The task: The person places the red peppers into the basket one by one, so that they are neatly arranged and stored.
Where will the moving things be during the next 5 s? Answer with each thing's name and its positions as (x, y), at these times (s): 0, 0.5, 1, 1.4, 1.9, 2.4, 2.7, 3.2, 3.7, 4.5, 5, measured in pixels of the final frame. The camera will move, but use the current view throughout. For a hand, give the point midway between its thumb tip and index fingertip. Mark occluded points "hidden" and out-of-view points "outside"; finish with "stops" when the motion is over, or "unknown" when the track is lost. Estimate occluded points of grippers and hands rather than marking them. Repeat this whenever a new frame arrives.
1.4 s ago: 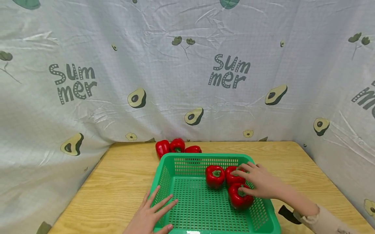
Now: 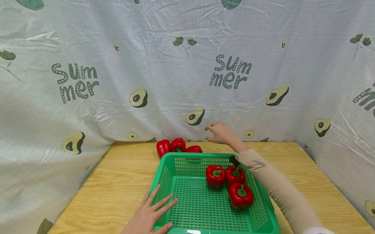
red bell pepper: (194, 150) (194, 150) (194, 150) (194, 150) (196, 149) (202, 148) (205, 148) (209, 147) (214, 137) (218, 139) (223, 149)
right hand: (203, 135) (201, 138) (195, 151) (195, 153) (195, 154) (202, 154) (205, 154) (207, 153) (211, 144) (215, 144) (218, 154)

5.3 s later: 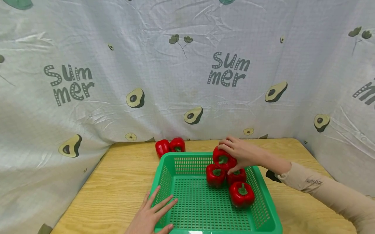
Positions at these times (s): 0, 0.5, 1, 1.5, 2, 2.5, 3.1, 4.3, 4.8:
red bell pepper: (224, 157) (228, 169) (227, 181) (222, 184) (221, 189) (220, 192) (219, 194) (218, 195) (214, 195)
right hand: (220, 161) (221, 172) (219, 183) (213, 194) (216, 199) (216, 202) (215, 199) (215, 198) (217, 194)

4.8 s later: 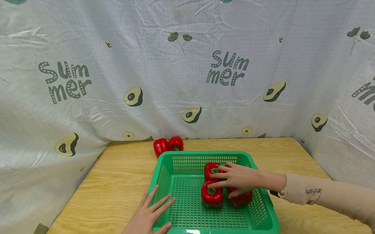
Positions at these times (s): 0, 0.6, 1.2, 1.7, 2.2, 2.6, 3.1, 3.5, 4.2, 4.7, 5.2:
right hand: (215, 193) (210, 198) (213, 197) (211, 191) (207, 164) (203, 149) (195, 137) (189, 139) (174, 144) (171, 148) (175, 147)

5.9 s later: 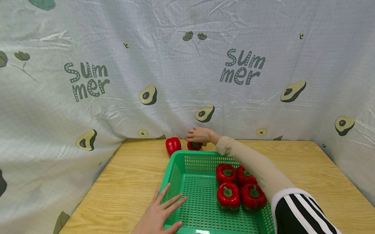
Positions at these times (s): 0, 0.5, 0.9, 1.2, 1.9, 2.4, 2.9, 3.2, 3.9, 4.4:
red bell pepper: (195, 142) (196, 135) (206, 134) (211, 136) (218, 144) (220, 153) (220, 160) (215, 163) (203, 171) (204, 172)
right hand: (192, 143) (194, 134) (204, 134) (209, 137) (215, 149) (217, 156) (216, 161) (211, 163) (199, 171) (199, 171)

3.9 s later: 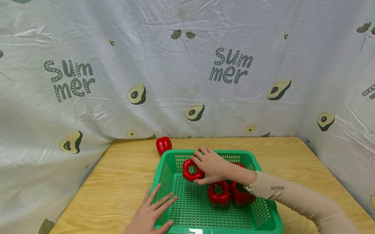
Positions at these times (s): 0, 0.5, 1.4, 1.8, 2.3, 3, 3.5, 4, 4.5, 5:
right hand: (190, 170) (190, 170) (190, 170) (190, 173) (188, 173) (191, 174) (192, 171) (189, 160) (191, 142) (185, 134)

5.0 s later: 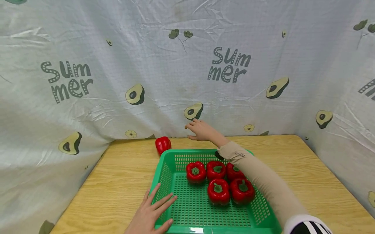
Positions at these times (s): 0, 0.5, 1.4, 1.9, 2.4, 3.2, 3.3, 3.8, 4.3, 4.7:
red bell pepper: (163, 145) (163, 145) (163, 145) (167, 144) (170, 140) (177, 131) (177, 131) (181, 134) (188, 138) (193, 142)
right hand: (184, 133) (179, 129) (161, 143) (161, 145) (164, 140) (172, 131) (173, 132) (178, 137) (184, 142) (189, 148)

